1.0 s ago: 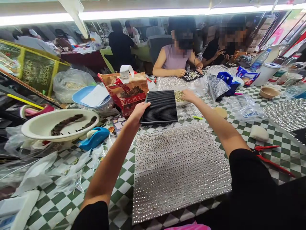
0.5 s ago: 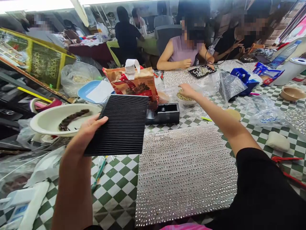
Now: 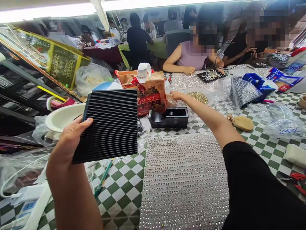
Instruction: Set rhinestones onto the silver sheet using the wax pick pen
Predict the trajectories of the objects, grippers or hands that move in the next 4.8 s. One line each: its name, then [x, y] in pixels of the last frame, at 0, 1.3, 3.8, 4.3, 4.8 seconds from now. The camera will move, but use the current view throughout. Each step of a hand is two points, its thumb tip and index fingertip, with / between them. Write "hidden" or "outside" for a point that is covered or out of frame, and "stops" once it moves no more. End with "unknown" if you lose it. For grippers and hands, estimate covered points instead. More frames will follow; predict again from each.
small wooden bowl: [171, 100] [197, 90] [196, 93] [196, 95] [196, 96]
right hand: [167, 100]/[167, 97] [203, 90]/[202, 90] [201, 91]/[197, 91] unknown

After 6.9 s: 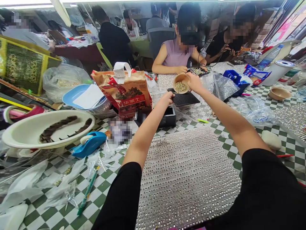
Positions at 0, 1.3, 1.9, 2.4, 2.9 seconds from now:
small wooden bowl: [181, 84] hidden [189, 83] [186, 83] [186, 83]

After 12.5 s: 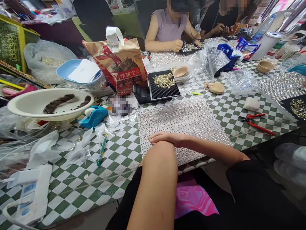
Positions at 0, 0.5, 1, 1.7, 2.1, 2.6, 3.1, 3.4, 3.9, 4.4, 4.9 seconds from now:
tan oval pouch: [216, 88] [216, 88] [213, 86] [157, 74] [156, 73] [155, 66] [155, 74] [156, 75] [157, 77] [156, 81] [158, 76]
right hand: [149, 145]/[156, 143] [183, 94]/[183, 97] [209, 87]/[211, 83] [153, 75]/[156, 70] [154, 76]/[154, 68] [151, 71]/[153, 64] [155, 80]/[155, 73] [158, 78]/[155, 73] [160, 82]/[156, 75] [160, 88]/[156, 79] [158, 83]/[153, 71]

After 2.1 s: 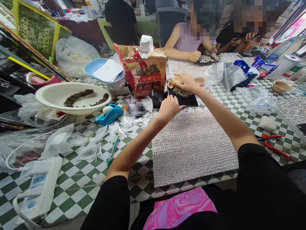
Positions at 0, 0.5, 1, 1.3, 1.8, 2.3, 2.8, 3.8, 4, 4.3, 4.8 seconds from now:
tan oval pouch: [177, 81] [179, 75] [177, 81] [177, 83] [178, 85] [178, 89] [181, 84] [179, 82] [178, 82] [179, 83] [179, 87]
left hand: [180, 104]/[174, 99] [169, 77]/[172, 70] [166, 83]/[169, 84] [167, 85]/[171, 85] [166, 86]/[171, 86] [166, 88]/[169, 90] [170, 82]/[173, 81] [168, 83]/[173, 84] [170, 83]/[171, 84] [170, 86]/[172, 81] [171, 89]/[173, 88]
right hand: [173, 83]/[174, 75] [173, 78]/[175, 72] [173, 86]/[173, 80] [177, 86]/[174, 80] [178, 89]/[175, 82] [179, 96]/[175, 86] [178, 91]/[175, 79] [182, 85]/[179, 80] [180, 85]/[178, 79] [181, 87]/[178, 81] [182, 92]/[179, 85]

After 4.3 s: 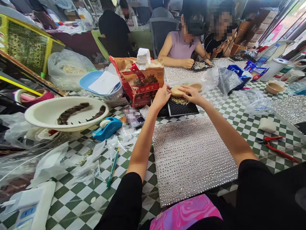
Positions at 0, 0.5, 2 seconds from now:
left hand: [169, 94]/[171, 90] [170, 97]/[172, 96] unknown
right hand: [180, 94]/[176, 89] [181, 99]/[178, 92] [198, 83]/[201, 83]

